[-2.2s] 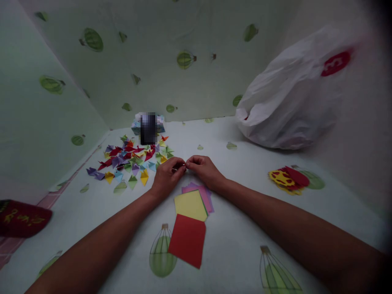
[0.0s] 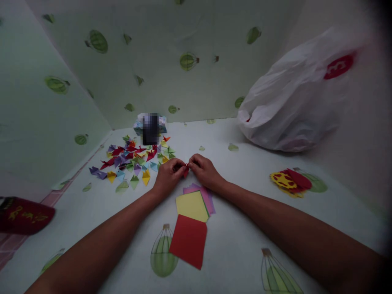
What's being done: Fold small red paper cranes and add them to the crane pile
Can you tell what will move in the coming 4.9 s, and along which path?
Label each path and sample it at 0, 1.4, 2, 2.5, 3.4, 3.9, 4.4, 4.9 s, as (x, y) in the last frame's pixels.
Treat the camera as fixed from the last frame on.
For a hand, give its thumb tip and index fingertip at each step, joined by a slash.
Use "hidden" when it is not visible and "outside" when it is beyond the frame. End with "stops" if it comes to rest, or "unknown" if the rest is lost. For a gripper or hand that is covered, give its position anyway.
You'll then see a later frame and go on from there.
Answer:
small red paper crane: (186, 171) (179, 165) stops
red square origami paper: (189, 241) (189, 241) (189, 241) (189, 241) (189, 241) (189, 241) (186, 217) (182, 214)
left hand: (185, 166)/(185, 169) (208, 198)/(216, 180) (213, 197)/(220, 175) (213, 198)/(220, 177) (218, 206)/(222, 184) (197, 213)/(201, 202) (179, 204)/(178, 205) (186, 226)/(187, 204)
right hand: (190, 165)/(191, 167) (199, 156)/(199, 156) (201, 154)/(201, 154) (197, 150)/(199, 146) (196, 151)/(198, 148) (200, 154)/(198, 156) (199, 158)/(197, 159) (189, 212)/(189, 205)

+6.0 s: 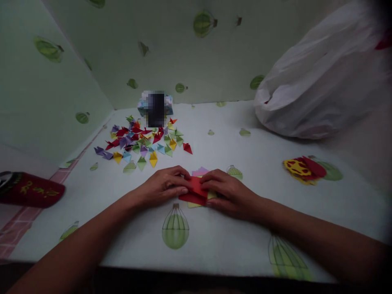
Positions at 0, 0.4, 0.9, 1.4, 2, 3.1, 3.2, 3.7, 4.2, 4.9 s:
red square origami paper: (195, 190) (196, 189) (194, 193) (194, 192) (195, 191) (193, 193) (193, 193) (194, 197) (196, 203) (194, 200)
left hand: (188, 191)/(196, 190) (188, 192)/(197, 191) (191, 208)/(199, 188) (193, 205)/(198, 188) (190, 203)/(198, 187) (195, 209)/(196, 188) (195, 212)/(196, 188) (195, 207)/(197, 190) (190, 203)/(195, 191) (189, 203)/(196, 191)
right hand: (205, 203)/(200, 193) (206, 197)/(202, 191) (202, 211)/(199, 191) (202, 200)/(200, 191) (201, 213)/(199, 191) (200, 212)/(196, 193) (200, 207)/(195, 193) (198, 215)/(195, 194) (202, 202)/(201, 198) (204, 209)/(199, 198)

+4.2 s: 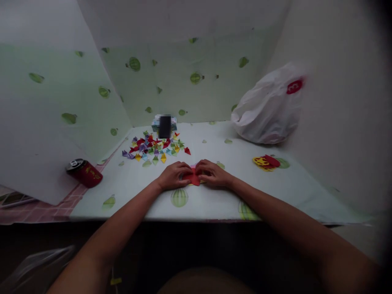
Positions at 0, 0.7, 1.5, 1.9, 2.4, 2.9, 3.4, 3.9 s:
left hand: (190, 181)/(193, 174) (190, 182)/(194, 174) (190, 179)/(192, 176) (189, 173)/(189, 175) (192, 184)/(194, 180) (191, 177)/(190, 180) (189, 177)/(189, 180) (189, 168)/(188, 170)
right hand: (197, 177)/(197, 177) (198, 182)/(195, 177) (198, 181)/(194, 178) (198, 177)/(196, 175) (198, 175)/(197, 176) (198, 177)/(198, 177) (198, 177)/(198, 178) (201, 167)/(202, 169)

